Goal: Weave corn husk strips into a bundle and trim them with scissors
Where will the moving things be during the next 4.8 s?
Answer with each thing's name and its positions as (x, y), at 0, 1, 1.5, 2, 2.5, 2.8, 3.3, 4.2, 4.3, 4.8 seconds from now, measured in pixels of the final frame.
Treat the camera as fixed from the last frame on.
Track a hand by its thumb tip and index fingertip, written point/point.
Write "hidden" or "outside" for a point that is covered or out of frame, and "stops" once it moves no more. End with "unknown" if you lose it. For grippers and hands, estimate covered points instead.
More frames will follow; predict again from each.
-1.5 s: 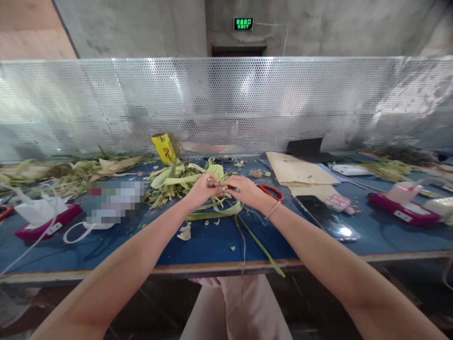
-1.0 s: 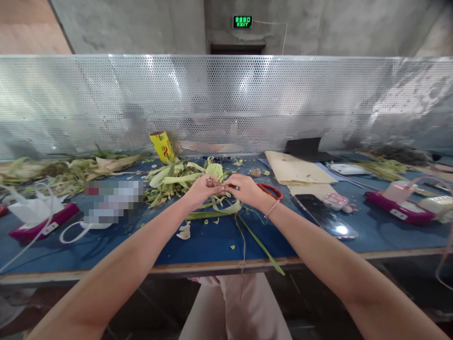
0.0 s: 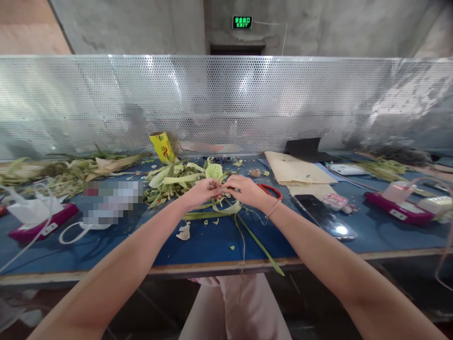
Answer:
woven corn husk strip bundle: (222, 190) (220, 182) (221, 180) stops
left hand: (227, 190)/(221, 188) (219, 181)/(220, 183) (217, 186)/(215, 186) (220, 205)/(217, 205) (220, 184)/(219, 182) (219, 184)/(218, 182) (220, 184)/(220, 176) (219, 185)/(219, 182) stops
right hand: (225, 189)/(221, 191) (223, 182)/(223, 180) (227, 180)/(229, 181) (231, 177)/(232, 178) (234, 170)/(235, 172) (232, 171)/(234, 172) (229, 174)/(231, 176) stops

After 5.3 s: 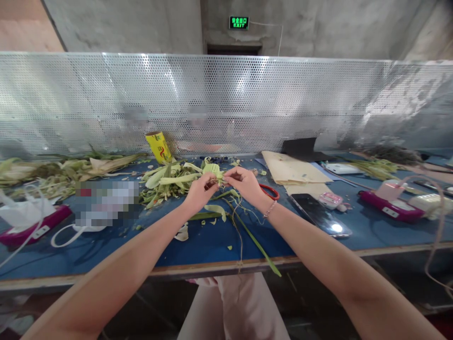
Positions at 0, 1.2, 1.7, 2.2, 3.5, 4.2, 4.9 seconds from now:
woven corn husk strip bundle: (220, 180) (236, 164) (236, 164) (222, 174) (222, 176) (219, 179) (217, 180)
left hand: (219, 185)/(216, 184) (204, 177)/(206, 180) (198, 178)/(201, 177) (224, 181)/(223, 180) (221, 182)/(220, 177) (221, 182)/(214, 181) (224, 185)/(220, 182)
right hand: (223, 178)/(225, 178) (242, 163)/(243, 163) (241, 163)/(242, 163) (226, 173)/(227, 172) (226, 173)/(224, 171) (229, 171)/(227, 169) (222, 180)/(220, 179)

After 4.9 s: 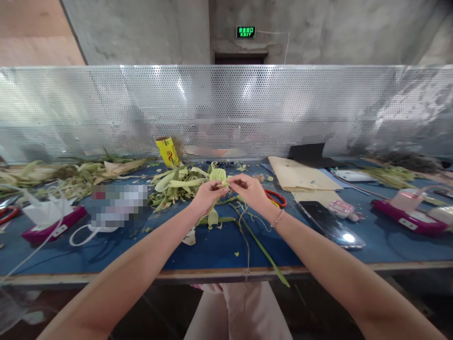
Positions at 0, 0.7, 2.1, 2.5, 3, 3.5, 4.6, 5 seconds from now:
woven corn husk strip bundle: (225, 185) (225, 189) (225, 190) (226, 189) (224, 189) (224, 190) (225, 194) (226, 195)
left hand: (232, 190)/(228, 187) (229, 188)/(225, 187) (232, 197)/(229, 196) (230, 187)/(228, 188) (229, 184)/(226, 188) (228, 188)/(225, 188) (230, 189)/(226, 193) (227, 192)/(224, 197)
right hand: (230, 185)/(227, 184) (229, 189)/(227, 189) (232, 191)/(230, 193) (235, 188)/(232, 190) (232, 188)/(231, 191) (232, 188)/(232, 190) (231, 192)/(230, 195) (231, 194)/(230, 199)

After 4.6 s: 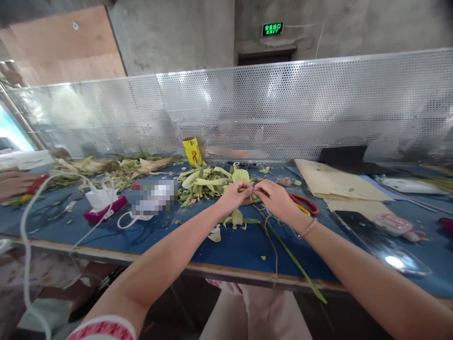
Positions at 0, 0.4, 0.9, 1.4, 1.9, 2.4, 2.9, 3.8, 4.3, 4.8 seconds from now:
left hand: (257, 188)/(251, 191) (252, 191)/(249, 196) (252, 197)/(250, 196) (251, 195)/(249, 196) (253, 192)/(250, 192) stops

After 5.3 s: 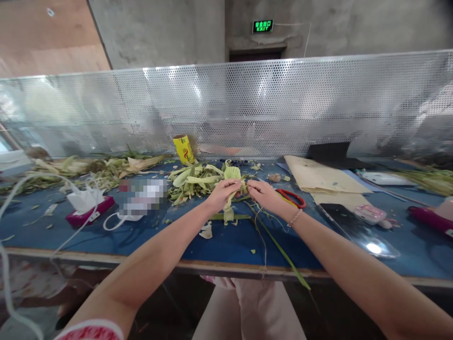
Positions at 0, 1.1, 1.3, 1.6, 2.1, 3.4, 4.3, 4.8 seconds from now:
woven corn husk strip bundle: (241, 188) (240, 187) (243, 186) (243, 186) (244, 187) (244, 188) (204, 166) (210, 168)
left hand: (244, 185)/(243, 188) (243, 184)/(242, 189) (247, 189)/(244, 188) (247, 185)/(244, 188) (244, 186)/(244, 183) (251, 193)/(247, 190) (209, 159)/(204, 166) (214, 161)/(210, 168)
right hand: (248, 189)/(254, 196) (247, 188)/(253, 196) (249, 188)/(254, 196) (249, 187)/(256, 195) (250, 184)/(258, 193) (248, 186)/(256, 196) (263, 175)/(259, 177) (268, 196)/(260, 188)

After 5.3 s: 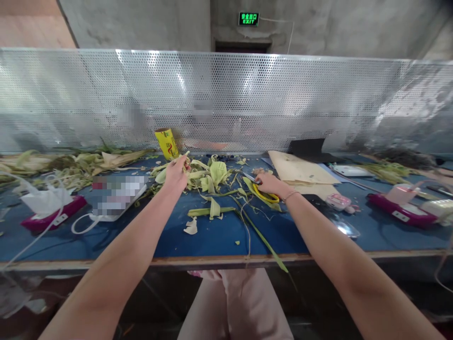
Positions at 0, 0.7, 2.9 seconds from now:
woven corn husk strip bundle: (185, 161) (191, 165) (195, 164)
scissors with red and yellow handles: (263, 192) (273, 178) (276, 190)
left hand: (189, 155)/(185, 160) (193, 158)/(190, 163) (197, 159)/(193, 164)
right hand: (260, 187)/(255, 182) (265, 174)/(270, 172) unknown

